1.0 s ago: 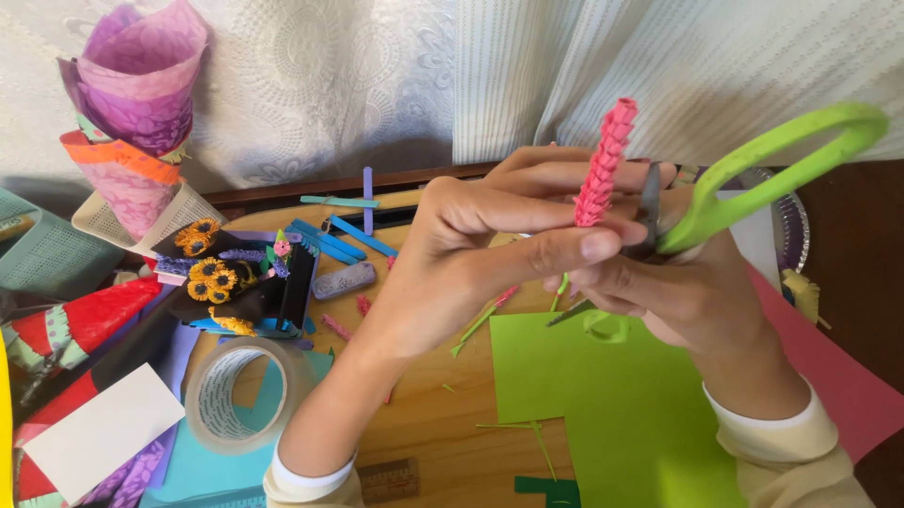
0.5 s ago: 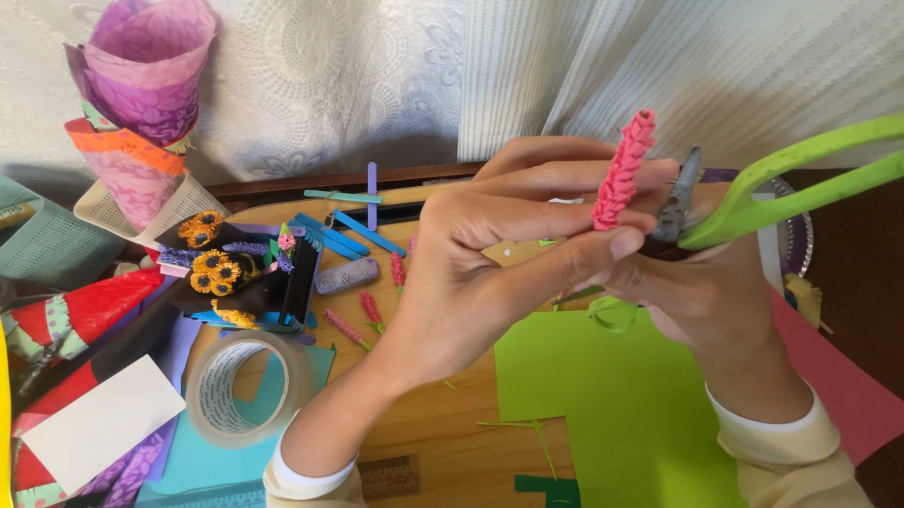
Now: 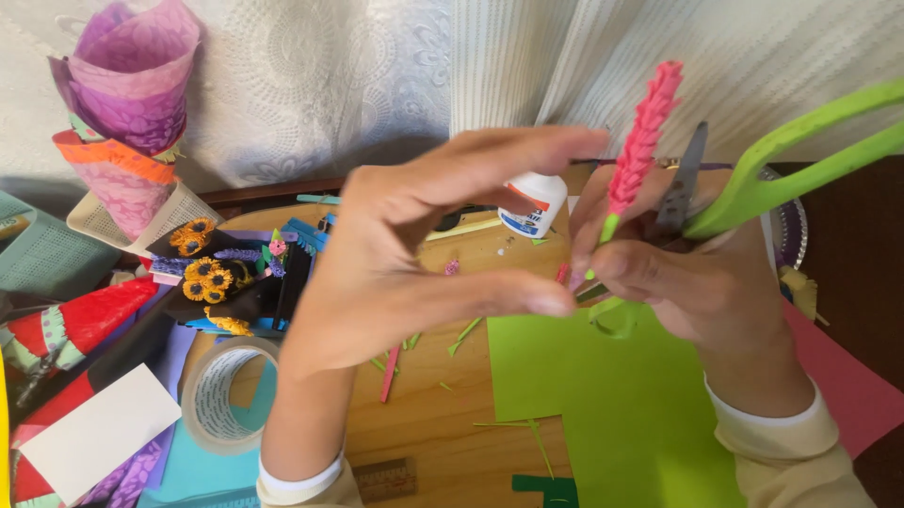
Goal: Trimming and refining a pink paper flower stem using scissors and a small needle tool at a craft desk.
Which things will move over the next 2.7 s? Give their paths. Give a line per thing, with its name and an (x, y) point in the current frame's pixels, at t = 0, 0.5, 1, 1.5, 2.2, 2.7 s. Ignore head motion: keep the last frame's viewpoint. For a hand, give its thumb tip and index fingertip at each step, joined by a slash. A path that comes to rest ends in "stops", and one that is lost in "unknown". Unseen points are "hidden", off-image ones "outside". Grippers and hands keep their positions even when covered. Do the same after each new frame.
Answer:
pink paper flower with green stem: (638, 152) (650, 137) (620, 161) (609, 166) (619, 155) (583, 167)
green-handled scissors: (751, 195) (757, 200) (747, 213) (747, 217) (750, 204) (804, 268)
left hand: (569, 301)/(581, 145) (529, 186)/(526, 182) (601, 244)/(596, 212) (593, 233)/(594, 223) (601, 239)/(602, 205) (582, 216)/(587, 186)
right hand: (601, 256)/(585, 252) (618, 236)/(598, 230) (595, 248)/(584, 251) (594, 259)/(582, 241) (601, 242)/(596, 240) (680, 241)/(642, 189)

